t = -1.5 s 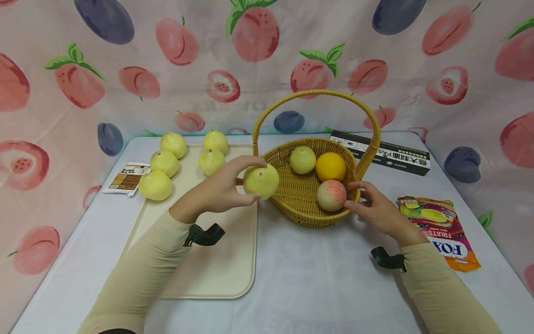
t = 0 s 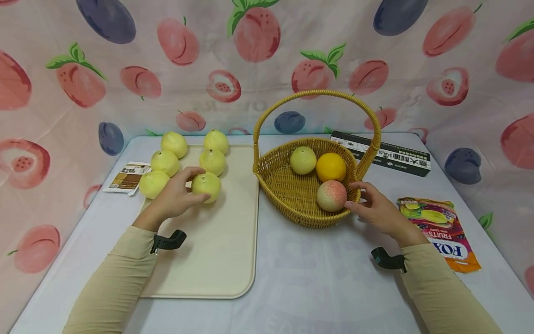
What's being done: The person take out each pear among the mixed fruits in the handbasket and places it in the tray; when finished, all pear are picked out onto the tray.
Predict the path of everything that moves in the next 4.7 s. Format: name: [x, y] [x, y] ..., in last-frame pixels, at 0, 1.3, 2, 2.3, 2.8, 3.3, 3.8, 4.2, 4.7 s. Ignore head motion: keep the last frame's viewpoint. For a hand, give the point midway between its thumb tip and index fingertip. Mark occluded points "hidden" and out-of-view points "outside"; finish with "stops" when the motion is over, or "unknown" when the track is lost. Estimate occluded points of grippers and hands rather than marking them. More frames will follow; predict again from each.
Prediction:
left hand: [208, 183] [207, 180] [217, 179] [250, 186] [293, 174] [305, 160] stops

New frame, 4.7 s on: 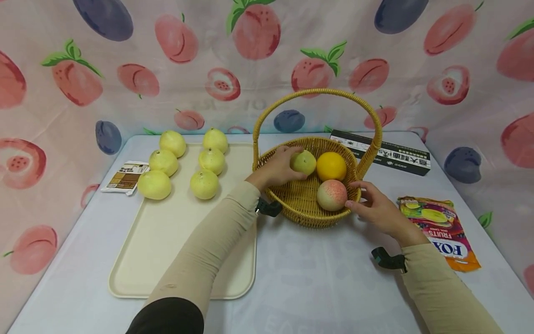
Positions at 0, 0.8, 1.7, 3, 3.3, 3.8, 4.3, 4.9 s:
yellow-green pear: [304, 163] [305, 172] [308, 174] [248, 184] [214, 185] [179, 192] [169, 197] [171, 201]
left hand: [307, 162] [309, 169] [312, 172] [250, 183] [218, 183] [183, 188] [172, 193] [173, 197]

